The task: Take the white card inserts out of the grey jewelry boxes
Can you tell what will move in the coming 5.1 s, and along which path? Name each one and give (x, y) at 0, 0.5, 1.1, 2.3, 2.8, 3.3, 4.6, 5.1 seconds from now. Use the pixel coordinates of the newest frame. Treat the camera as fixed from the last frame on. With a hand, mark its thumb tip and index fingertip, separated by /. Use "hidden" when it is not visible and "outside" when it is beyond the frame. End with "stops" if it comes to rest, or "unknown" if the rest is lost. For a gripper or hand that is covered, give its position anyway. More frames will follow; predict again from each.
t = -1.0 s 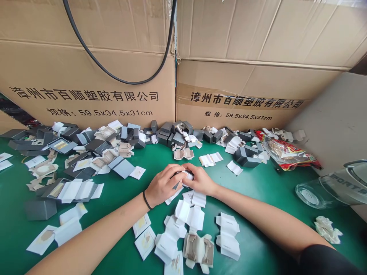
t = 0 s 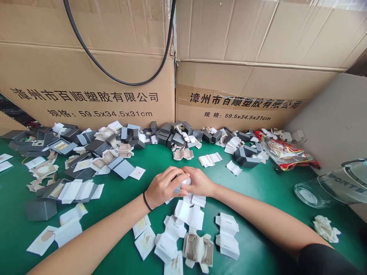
grey jewelry box: (182, 183) (182, 183) (183, 175) (180, 168) (177, 170) (173, 165) (190, 180) (193, 185)
left hand: (189, 196)/(188, 177) (189, 193)/(189, 174) (178, 177)/(184, 170) (176, 174)/(178, 168) (169, 171)/(173, 163) (167, 168)/(168, 160) (185, 188)/(200, 186) (186, 188)/(198, 185)
right hand: (179, 186)/(181, 179) (180, 185)/(183, 181) (181, 174)/(179, 167) (185, 170)/(184, 163) (190, 166)/(188, 169) (190, 166)/(196, 180) (184, 180)/(181, 179) (183, 182)/(181, 180)

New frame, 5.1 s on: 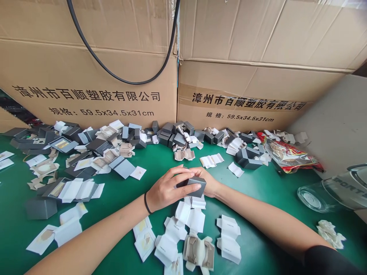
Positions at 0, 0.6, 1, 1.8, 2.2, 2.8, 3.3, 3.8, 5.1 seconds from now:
grey jewelry box: (194, 186) (183, 173) (184, 174) (211, 149) (212, 147) (209, 139) stops
open grey jewelry box with yellow lining: hidden hidden hidden hidden hidden (180, 140) (180, 140) (180, 140) (173, 155)
beige unfolded card insert: (184, 154) (184, 154) (184, 154) (184, 154) (184, 154) (187, 155) (183, 165) (181, 183) (181, 183)
left hand: (187, 189)/(200, 187) (183, 182)/(190, 170) (184, 183)/(189, 171) (210, 156)/(217, 149) (213, 153)/(219, 137) (179, 166)/(184, 158) (181, 171)/(176, 176) (174, 157)/(172, 147) (175, 153)/(178, 152)
right hand: (185, 183)/(183, 181) (183, 183)/(183, 166) (182, 184)/(181, 167) (215, 152)/(213, 144) (218, 151)/(218, 138) (191, 170)/(184, 166) (192, 170)/(185, 166) (204, 156)/(200, 145) (188, 180)/(183, 168)

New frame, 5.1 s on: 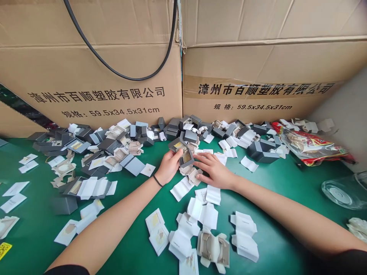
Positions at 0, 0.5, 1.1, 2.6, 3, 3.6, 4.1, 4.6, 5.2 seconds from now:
open grey jewelry box with yellow lining: (181, 151) (182, 153) (182, 155) (186, 162) (187, 163) (188, 164) (183, 156) (185, 157) (186, 158)
white card insert: hidden hidden hidden hidden (217, 134) (220, 129) (174, 177) (177, 177) (187, 188)
white creased card insert: (220, 158) (225, 148) (216, 158) (216, 158) hidden hidden hidden hidden hidden
dark grey jewelry box: (263, 152) (263, 152) (263, 152) (232, 156) (214, 173) (208, 177) hidden hidden hidden
left hand: (183, 149)/(186, 147) (183, 149)/(187, 147) (183, 150)/(187, 148) (188, 155)/(192, 157) (188, 155)/(191, 158) (190, 157)/(193, 159) (184, 158)/(182, 158) (185, 157)/(185, 156) (186, 158)/(185, 160)
right hand: (198, 176)/(192, 164) (206, 159)/(204, 150) (220, 146)/(217, 137) (226, 131)/(229, 127) (213, 141)/(212, 138) (225, 131)/(224, 137) (186, 179)/(182, 178) (186, 179)/(183, 181) (194, 168)/(185, 168)

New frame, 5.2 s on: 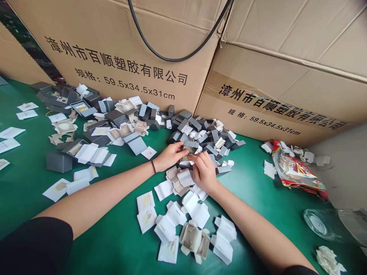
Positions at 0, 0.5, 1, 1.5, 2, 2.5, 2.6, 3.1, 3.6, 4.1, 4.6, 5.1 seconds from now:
open grey jewelry box with yellow lining: (190, 151) (192, 152) (193, 150) (192, 149) (190, 148) (190, 150) (190, 150) (185, 148) (179, 148) (170, 142) (166, 144) (163, 144)
left hand: (191, 151)/(188, 153) (190, 154)/(193, 150) (190, 154)/(194, 147) (190, 156)/(191, 151) (187, 152)/(186, 150) (189, 151)/(186, 151) (191, 152)/(187, 152) (186, 149)/(186, 148) (180, 143)/(179, 141) (173, 137)/(173, 136) (168, 136)/(170, 137) (166, 136)/(169, 134)
right hand: (196, 162)/(188, 160) (193, 159)/(189, 158) (198, 157)/(192, 156) (196, 157)/(191, 152) (187, 162)/(187, 157) (186, 162)/(187, 160) (186, 163)/(187, 162) (183, 165)/(184, 158) (193, 158)/(187, 160) (197, 155)/(193, 146) (187, 163)/(187, 156) (190, 114)/(191, 113)

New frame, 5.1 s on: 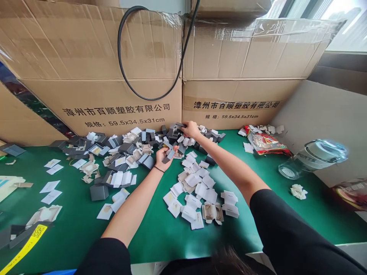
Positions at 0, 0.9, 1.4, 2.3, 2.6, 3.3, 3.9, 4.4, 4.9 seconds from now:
dark grey jewelry box: hidden hidden hidden hidden hidden hidden hidden (185, 146) (180, 126)
right hand: (180, 128)/(180, 127) (186, 149)/(183, 145) (189, 142)/(184, 141) (192, 154)/(189, 143) (194, 139)/(194, 131) (185, 134)/(185, 126) (185, 130)/(186, 132) (178, 136)/(184, 137) (184, 116)/(186, 124)

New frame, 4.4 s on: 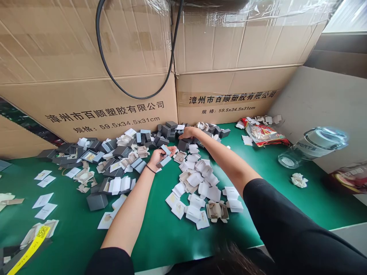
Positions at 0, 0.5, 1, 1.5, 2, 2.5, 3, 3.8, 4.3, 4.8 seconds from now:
dark grey jewelry box: (183, 144) (177, 125) (155, 130) stops
small open grey jewelry box: hidden hidden hidden hidden hidden hidden hidden hidden (211, 129) (190, 120)
left hand: (167, 151)/(168, 150) (166, 152)/(168, 149) (166, 151)/(166, 150) (162, 149)/(160, 149) (161, 149)/(161, 148) (163, 149)/(162, 148) stops
right hand: (175, 135)/(181, 136) (180, 113)/(183, 122) (178, 125)/(179, 125) (180, 139)/(180, 137) (196, 125)/(197, 125) (199, 137)/(193, 129) (199, 139)/(193, 134) (208, 147)/(203, 140) (212, 131)/(211, 125) (205, 121)/(208, 117)

